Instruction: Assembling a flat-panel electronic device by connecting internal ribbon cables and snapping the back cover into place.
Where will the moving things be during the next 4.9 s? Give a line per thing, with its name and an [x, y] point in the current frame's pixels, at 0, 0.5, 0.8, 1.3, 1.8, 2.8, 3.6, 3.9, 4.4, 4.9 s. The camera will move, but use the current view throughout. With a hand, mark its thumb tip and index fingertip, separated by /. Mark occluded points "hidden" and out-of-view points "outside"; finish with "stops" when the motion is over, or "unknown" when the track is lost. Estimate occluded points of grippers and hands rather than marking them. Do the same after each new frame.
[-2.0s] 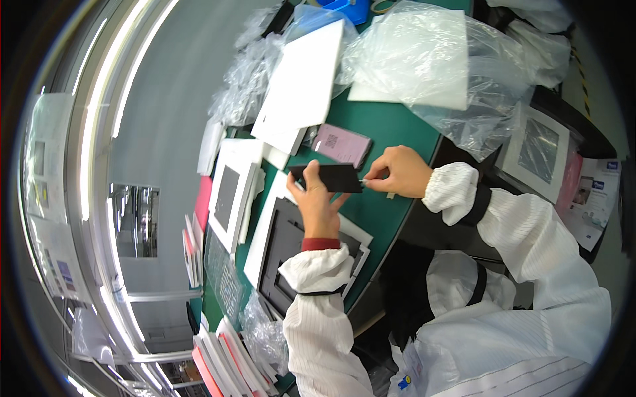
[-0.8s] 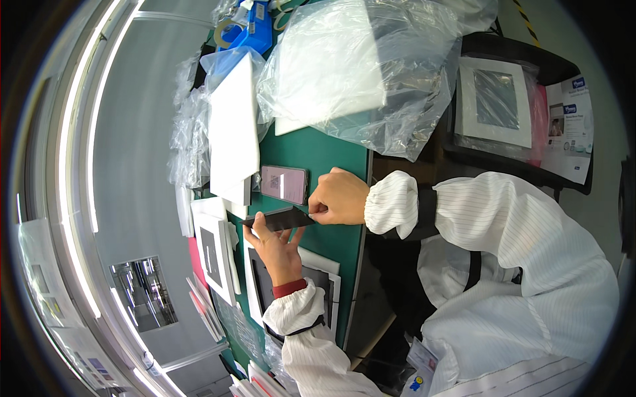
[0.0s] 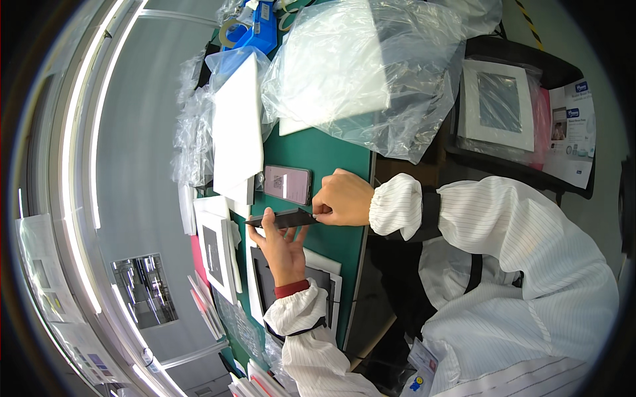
small black cover plate: [282, 219] [284, 221] [285, 221] [283, 222] [283, 221] [262, 338] [281, 331] [289, 333] [288, 332] [284, 331]
left hand: [269, 211]/[254, 218] [267, 217]/[278, 215] [266, 218]/[278, 215] [269, 219]/[264, 217] [269, 215]/[268, 218] [254, 325]/[241, 328] [299, 342]/[299, 336] [311, 341]/[306, 330] stops
right hand: [321, 217]/[324, 214] [324, 216]/[323, 215] [324, 217]/[323, 216] [320, 218]/[318, 215] [321, 218]/[321, 214] [303, 278]/[291, 262] [268, 310]/[254, 294] [317, 325]/[293, 309] [317, 319]/[304, 320] [313, 320]/[306, 319]

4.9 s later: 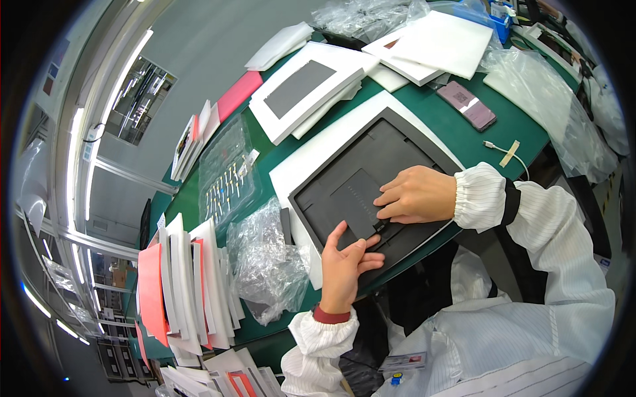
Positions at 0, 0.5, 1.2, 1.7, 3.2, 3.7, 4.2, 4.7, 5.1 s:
left hand: [363, 242]/[347, 225] [367, 236]/[347, 199] [365, 236]/[347, 196] [367, 237]/[348, 194] [351, 293]/[349, 275] [355, 290]/[349, 268] [353, 289]/[347, 270] [355, 285]/[345, 271] [354, 281]/[348, 272]
right hand: [397, 221]/[387, 215] [395, 220]/[369, 184] [389, 219]/[364, 184] [389, 222]/[363, 187] [474, 202]/[462, 193] [471, 201]/[459, 191] [470, 210]/[460, 193] [460, 215]/[457, 198] [446, 221]/[445, 201]

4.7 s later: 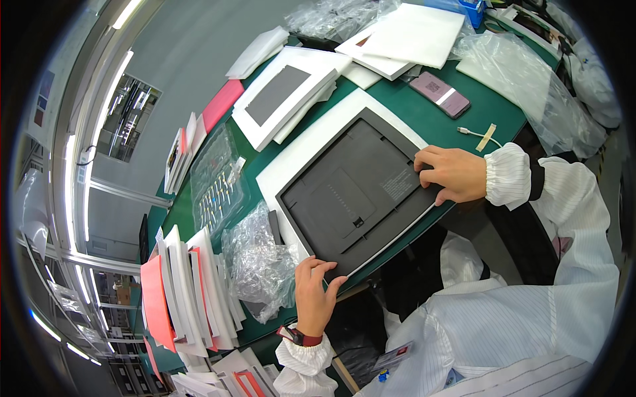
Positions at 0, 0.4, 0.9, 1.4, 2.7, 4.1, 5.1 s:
large black back cover: [357, 191] [362, 186] [360, 186] [362, 190] [357, 191] [370, 178] [346, 179]
left hand: [344, 278]/[333, 266] [342, 274]/[336, 267] [347, 274]/[339, 261] [332, 259]/[321, 247] [295, 234]/[284, 232] [339, 302]/[326, 272] [354, 300]/[312, 268]
right hand: [439, 203]/[435, 186] [426, 209]/[424, 190] [427, 206]/[423, 185] [403, 154]/[407, 141] [392, 144]/[404, 136] [413, 124]/[419, 115] [382, 303]/[382, 254]

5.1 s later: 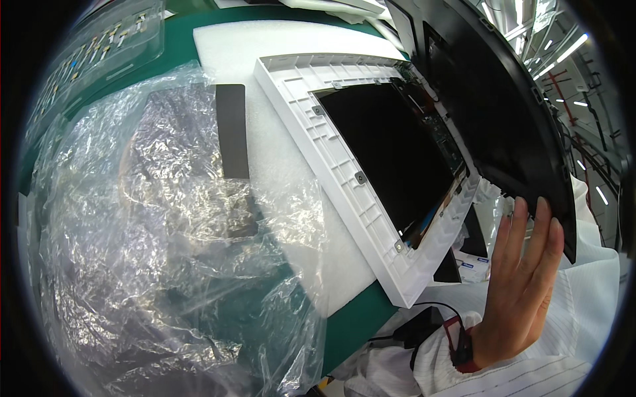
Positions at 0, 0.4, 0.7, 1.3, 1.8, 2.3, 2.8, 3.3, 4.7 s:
large black back cover: [497, 114] [506, 106] [507, 109] [501, 114] [412, 138] [399, 134] [388, 140] [387, 140] [403, 140]
left hand: [551, 268]/[554, 223] [543, 252]/[556, 217] [550, 252]/[562, 216] [539, 252]/[547, 214] [497, 287]/[426, 260] [397, 281]/[346, 264] [346, 285]/[286, 266] [335, 290]/[291, 279] [326, 265]/[298, 252]
right hand: [548, 268]/[535, 215] [549, 262]/[549, 213] [553, 264]/[551, 211] [548, 267]/[549, 211] [442, 109]/[436, 107] [417, 113]/[419, 112] [412, 117]/[409, 113] [409, 115]/[409, 111] [441, 138]/[439, 128]

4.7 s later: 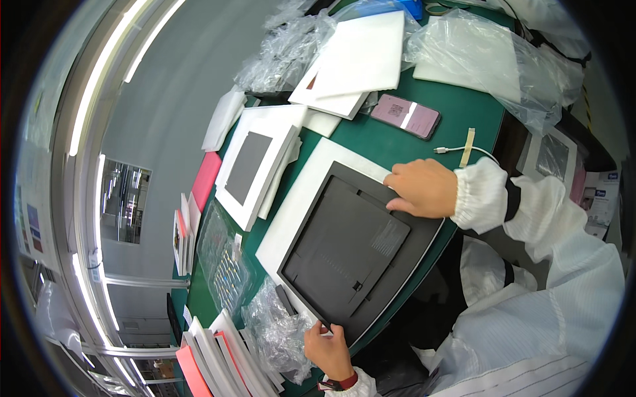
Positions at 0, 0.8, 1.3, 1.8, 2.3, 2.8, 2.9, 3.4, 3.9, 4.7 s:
large black back cover: [355, 248] [346, 253] [346, 252] [348, 248] [334, 249] hidden hidden hidden hidden hidden
white-framed display panel: [356, 251] [356, 251] [356, 251] [345, 254] [351, 253] [282, 214] [279, 210] [331, 219] [326, 214] [320, 211]
left hand: [332, 327]/[321, 324] [322, 339]/[309, 337] [320, 338]/[308, 338] [334, 331]/[320, 329] [302, 330]/[295, 313] [265, 285]/[261, 280] [261, 279]/[258, 274] [281, 280]/[293, 282] [286, 265]/[296, 270] [283, 266]/[289, 267]
right hand: [393, 209]/[397, 188] [393, 222]/[385, 198] [397, 223]/[386, 203] [396, 215]/[391, 201] [401, 177]/[372, 172] [328, 148]/[318, 142] [323, 145]/[313, 139] [343, 146]/[360, 150] [339, 149]/[353, 149] [340, 152]/[346, 147]

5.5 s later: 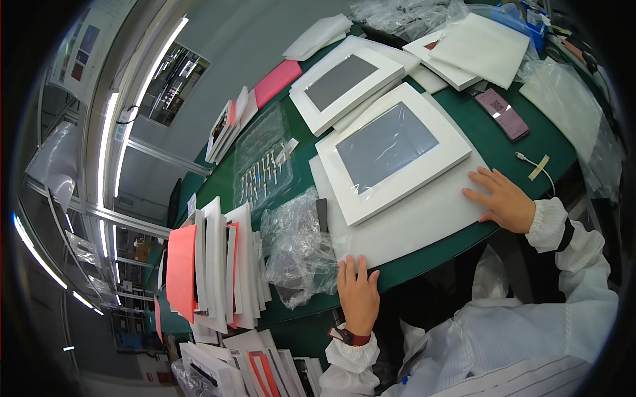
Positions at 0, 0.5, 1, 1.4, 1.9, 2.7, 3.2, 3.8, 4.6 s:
white foam sheet: [482, 49] [482, 49] [482, 49] [482, 49] [482, 49] [482, 49] [482, 49] [485, 45] [274, 209]
left hand: [376, 272]/[363, 259] [349, 266]/[340, 253] [362, 262]/[359, 245] [391, 253]/[396, 241] [400, 250]/[401, 242] [396, 251]/[395, 240] [396, 250]/[395, 243] [398, 248]/[398, 243] [289, 240]/[293, 228]
right hand: [484, 220]/[468, 192] [478, 210]/[464, 188] [477, 215]/[463, 189] [475, 218]/[466, 192] [482, 217]/[478, 198] [487, 215]/[474, 192] [486, 210]/[471, 182] [506, 82]/[496, 70] [384, 176]/[360, 170]

